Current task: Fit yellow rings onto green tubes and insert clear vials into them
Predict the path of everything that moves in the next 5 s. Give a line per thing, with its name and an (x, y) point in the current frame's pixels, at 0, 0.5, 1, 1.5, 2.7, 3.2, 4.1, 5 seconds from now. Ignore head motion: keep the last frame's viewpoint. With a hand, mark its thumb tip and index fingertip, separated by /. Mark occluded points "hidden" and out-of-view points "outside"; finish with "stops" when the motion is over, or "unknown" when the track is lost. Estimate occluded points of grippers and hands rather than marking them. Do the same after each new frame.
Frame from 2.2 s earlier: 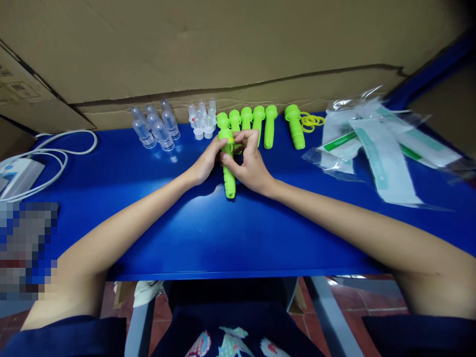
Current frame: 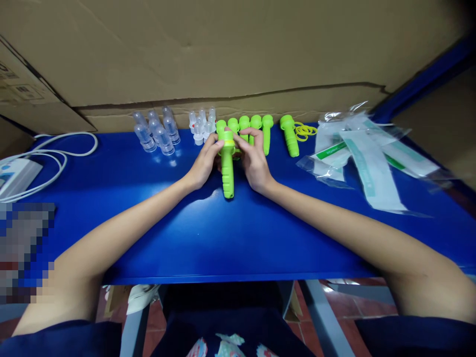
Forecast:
green ribbed tube: (228, 167) (226, 167) (228, 167) (225, 167) (238, 131) (241, 146) (240, 148) (255, 156)
yellow ring: (228, 144) (228, 144) (230, 144) (224, 146) (238, 108) (238, 128) (239, 130) (244, 134)
left hand: (224, 136)/(225, 145) (224, 136)/(223, 148) (230, 136)/(224, 149) (230, 141)/(221, 147) (221, 133)/(222, 136) (233, 153)/(228, 129) (231, 151)/(231, 133) (238, 166)/(240, 141)
right hand: (239, 140)/(239, 138) (258, 122)/(249, 145) (244, 127)/(244, 149) (229, 144)/(234, 144) (228, 146)/(238, 121) (237, 167)/(243, 155) (233, 169)/(240, 159) (243, 149)/(239, 153)

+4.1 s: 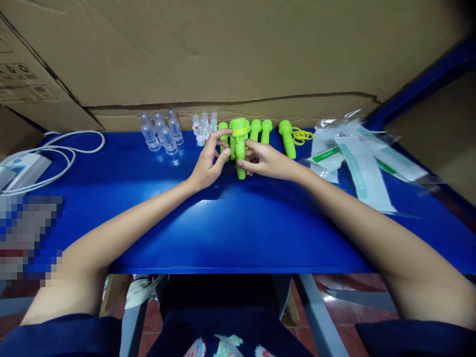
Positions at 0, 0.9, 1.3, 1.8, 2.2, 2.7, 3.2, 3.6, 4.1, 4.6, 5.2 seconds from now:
green ribbed tube: (240, 149) (252, 155) (246, 149) (249, 154) (252, 156) (265, 132) (275, 134) (278, 134) stops
yellow ring: (239, 132) (244, 135) (244, 131) (248, 137) (250, 141) (262, 114) (273, 121) (279, 124) (277, 128) stops
green ribbed tube: (266, 134) (266, 134) (266, 134) (266, 134) (266, 134) (266, 134) (266, 134) (266, 134) (266, 134) (265, 137) (288, 102)
left hand: (232, 150)/(232, 134) (238, 164)/(241, 141) (231, 156)/(239, 138) (235, 164)/(243, 142) (238, 167)/(247, 146) (236, 160)/(241, 141) (240, 169)/(246, 153) (242, 171)/(247, 161) (241, 172)/(247, 162) (242, 172)/(247, 163) (236, 159)/(239, 152)
right hand: (233, 168)/(241, 159) (243, 150)/(239, 154) (240, 139)/(237, 147) (245, 142)/(241, 154) (238, 166)/(240, 161) (248, 135)/(259, 131) unknown

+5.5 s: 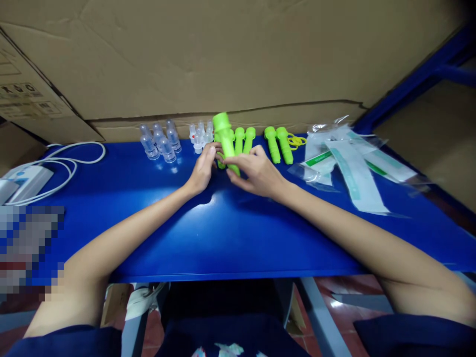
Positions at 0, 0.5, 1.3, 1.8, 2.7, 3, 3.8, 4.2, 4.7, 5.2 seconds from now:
green ribbed tube: (227, 144) (221, 160) (226, 163) (222, 165) (216, 167) (220, 182) (222, 183) (219, 182) (217, 183) (211, 178)
yellow ring: hidden hidden (297, 143) (292, 133) (289, 131) (254, 151) (241, 156) (231, 151) (228, 151) (228, 147)
left hand: (215, 146)/(223, 149) (223, 148)/(221, 158) (231, 155)/(220, 153) (229, 156)/(216, 147) (229, 154)/(215, 129) (240, 169)/(237, 149) (243, 174)/(241, 154) (242, 171)/(228, 153) (244, 173)/(222, 155) (239, 169)/(224, 148)
right hand: (228, 169)/(222, 164) (240, 157)/(231, 149) (297, 142)/(296, 140) (295, 135)/(289, 131) (286, 132)/(292, 128) (240, 153)/(251, 150) (234, 153)/(236, 155) (231, 150)/(233, 153) (228, 160)/(231, 151) (228, 158)/(236, 147)

